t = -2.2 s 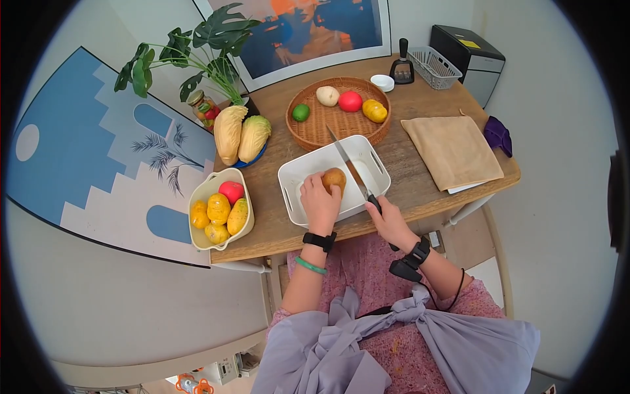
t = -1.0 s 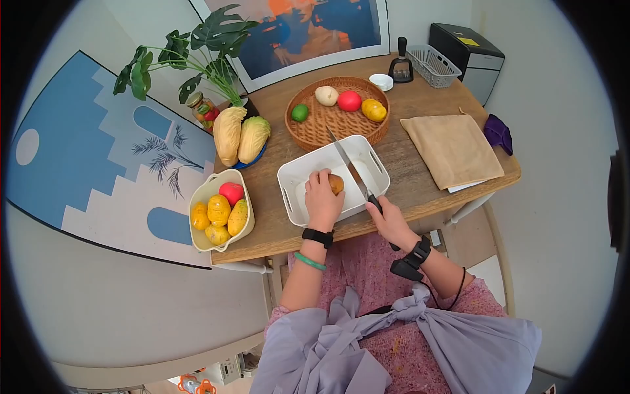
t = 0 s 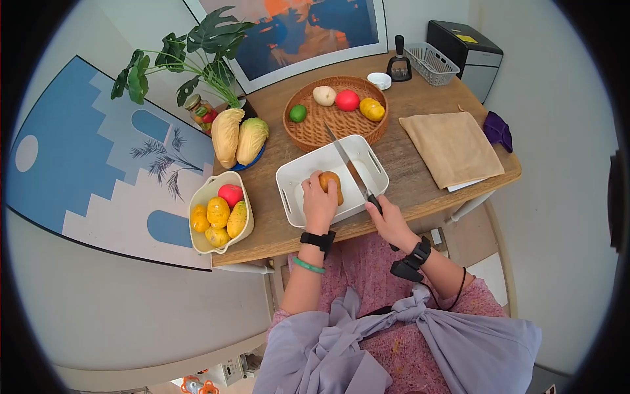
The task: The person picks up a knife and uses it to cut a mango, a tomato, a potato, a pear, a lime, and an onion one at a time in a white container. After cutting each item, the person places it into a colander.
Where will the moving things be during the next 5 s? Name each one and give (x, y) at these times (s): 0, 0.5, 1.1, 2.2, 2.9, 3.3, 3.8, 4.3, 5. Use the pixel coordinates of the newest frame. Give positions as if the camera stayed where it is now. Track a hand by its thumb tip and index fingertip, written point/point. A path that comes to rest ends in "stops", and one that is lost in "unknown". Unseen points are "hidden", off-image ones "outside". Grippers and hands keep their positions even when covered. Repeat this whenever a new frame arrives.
left hand: (331, 180)/(320, 172) (329, 177)/(316, 172) (324, 179)/(317, 174) (324, 186)/(323, 176) (334, 182)/(326, 171) (329, 183)/(324, 168) (333, 183)/(320, 173) (339, 197)/(329, 184) (324, 196)/(313, 182)

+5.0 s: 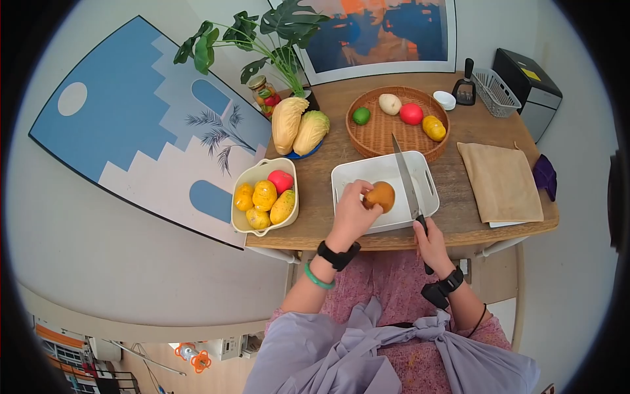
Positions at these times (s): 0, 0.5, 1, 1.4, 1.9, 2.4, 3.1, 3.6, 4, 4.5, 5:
black-handled kitchen knife: (411, 200) (412, 201) (410, 200) (418, 197) (425, 195) (424, 196) (426, 196) (415, 194) (410, 203) stops
brown pear: (380, 197) (265, 168) (280, 167) (280, 171) stops
green lime: (361, 115) (361, 115) (361, 115) (361, 115) (361, 115) (365, 118) (374, 136) (389, 201) (386, 206) (389, 199) (389, 198)
left hand: (375, 205)/(368, 189) (265, 172)/(254, 163) (271, 166)/(263, 155) (314, 146)/(307, 132) (368, 123)/(364, 104) (368, 126)/(364, 110) (381, 146)/(379, 124) (386, 212)/(393, 188) (384, 218)/(386, 195) (388, 211)/(385, 190) (386, 208)/(383, 186)
right hand: (415, 222)/(416, 230) (414, 224)/(416, 230) (415, 226)/(415, 230) (422, 225)/(422, 228) (430, 225)/(431, 229) (429, 226)/(430, 227) (430, 223)/(430, 227) (421, 222)/(424, 224) (415, 224)/(420, 228) stops

